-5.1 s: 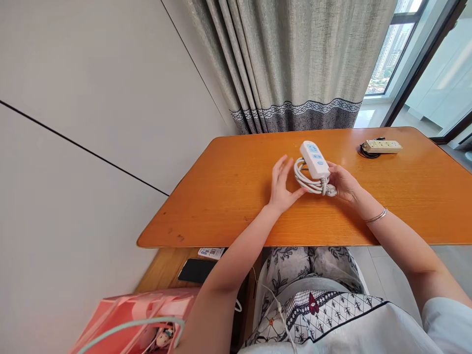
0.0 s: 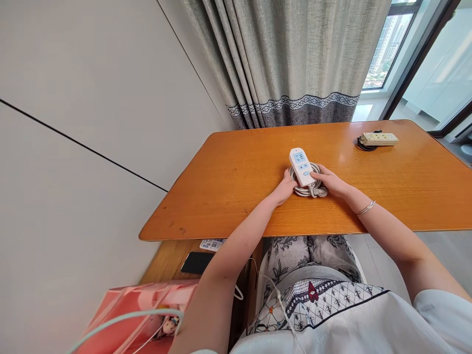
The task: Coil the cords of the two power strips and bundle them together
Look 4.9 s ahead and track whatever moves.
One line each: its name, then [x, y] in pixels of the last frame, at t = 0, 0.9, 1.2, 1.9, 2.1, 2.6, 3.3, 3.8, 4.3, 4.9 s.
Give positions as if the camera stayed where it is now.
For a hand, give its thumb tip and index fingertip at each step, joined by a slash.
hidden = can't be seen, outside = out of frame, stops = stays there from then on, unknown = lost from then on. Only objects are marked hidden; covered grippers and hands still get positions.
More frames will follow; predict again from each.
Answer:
white power strip with blue sockets and white cord: [302, 167] [394, 163] [395, 162] [400, 161] [404, 162] [403, 162] [399, 156] [404, 164] stops
right hand: [308, 172]/[307, 166] [402, 166]/[399, 173] unknown

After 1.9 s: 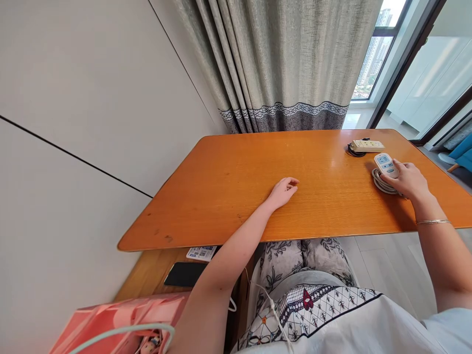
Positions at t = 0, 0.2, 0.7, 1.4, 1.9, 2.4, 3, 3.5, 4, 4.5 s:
white power strip with blue sockets and white cord: [387, 166] [390, 167] [390, 167] [386, 162] [390, 169] [390, 169] [390, 169] [390, 169] [390, 169] [369, 163]
left hand: [295, 187]/[299, 184] [296, 188]/[300, 186] [297, 188]/[301, 188] [296, 188]/[300, 188] [284, 181]/[288, 180] [280, 181]/[285, 180] [273, 178]/[278, 177] [279, 180]/[284, 180] [281, 181]/[286, 182] [283, 181]/[288, 182]
right hand: [380, 173]/[393, 160] [387, 171]/[400, 164] [385, 171]/[401, 166] [366, 173]/[382, 157] [303, 188]/[305, 175] [302, 188]/[303, 176] [301, 189]/[302, 176] [301, 190]/[302, 177] [326, 175]/[326, 162] unknown

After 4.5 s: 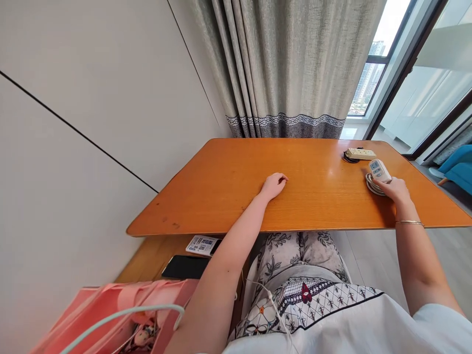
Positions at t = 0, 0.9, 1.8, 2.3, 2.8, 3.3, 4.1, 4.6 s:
white power strip with blue sockets and white cord: [361, 166] [326, 155] [357, 163] [345, 163] [341, 162] [356, 161] [390, 178] [393, 176]
left hand: [284, 180]/[288, 181] [290, 183]/[289, 180] [244, 164]/[246, 166] [300, 193]/[303, 179] [273, 164]/[275, 171] [243, 163]/[252, 164] [263, 164]/[260, 161] [234, 165]/[233, 164]

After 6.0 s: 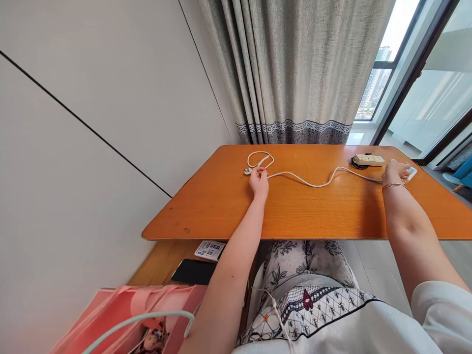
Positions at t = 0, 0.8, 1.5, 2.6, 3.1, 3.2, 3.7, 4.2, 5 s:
cream power strip with black cord: [369, 159] [372, 159] [327, 122] [408, 149] [433, 182] [430, 182] [425, 181] [424, 178] [429, 182]
left hand: [265, 171]/[264, 171] [284, 177]/[284, 176] [292, 181]/[295, 177] [286, 150]/[280, 127] unknown
right hand: [388, 157]/[389, 150] [358, 161]/[357, 156] [324, 128]/[337, 107] unknown

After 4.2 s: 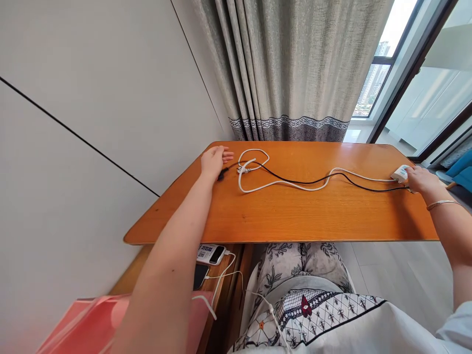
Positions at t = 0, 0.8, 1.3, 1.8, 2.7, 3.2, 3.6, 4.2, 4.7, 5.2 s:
white power strip with blue sockets and white cord: [401, 173] [401, 173] [378, 177] [355, 180] [349, 183] [349, 182] [350, 184] [346, 183] [321, 184] [317, 186]
cream power strip with black cord: [426, 184] [426, 184] [425, 185] [377, 191] [375, 190] [374, 189] [374, 190] [369, 195] [337, 204] [326, 204]
left hand: [220, 144]/[228, 149] [291, 196]/[297, 175] [279, 171]/[280, 171] [276, 164]/[275, 164] [284, 173]/[283, 186] [235, 163]/[233, 168] [275, 160]/[280, 108] [331, 179]/[332, 179] [301, 190]/[298, 188] [293, 183]/[292, 186]

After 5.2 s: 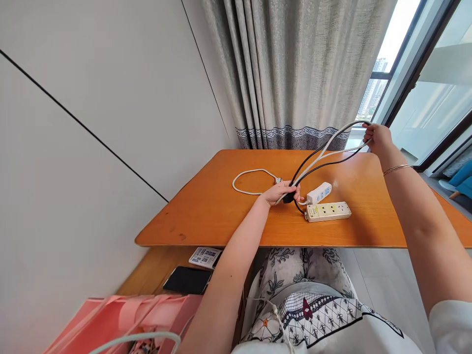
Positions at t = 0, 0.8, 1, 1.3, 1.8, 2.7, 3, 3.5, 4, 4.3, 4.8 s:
white power strip with blue sockets and white cord: [319, 193] [303, 180] [303, 180] [305, 180] [310, 193] [308, 191] [308, 190] [308, 190] [307, 190] hidden hidden
cream power strip with black cord: [328, 210] [313, 200] [313, 200] [311, 200] [326, 207] stops
left hand: [297, 188]/[296, 192] [269, 166]/[269, 167] [268, 166]/[269, 167] [273, 166]/[274, 168] [295, 179]/[299, 187] [301, 192]/[300, 190] [300, 193]/[299, 188] [301, 197]/[299, 194] [297, 190]/[291, 179] [303, 191]/[305, 189] [308, 193]/[309, 194]
right hand: [363, 128]/[367, 126] [332, 193]/[332, 192] [332, 187]/[329, 186] [326, 195]/[313, 190] [294, 184]/[284, 183] [292, 169]/[291, 167] [298, 187]/[284, 172] [302, 185]/[292, 174] [304, 181]/[309, 181] [306, 182]/[308, 180] [307, 184]/[305, 171]

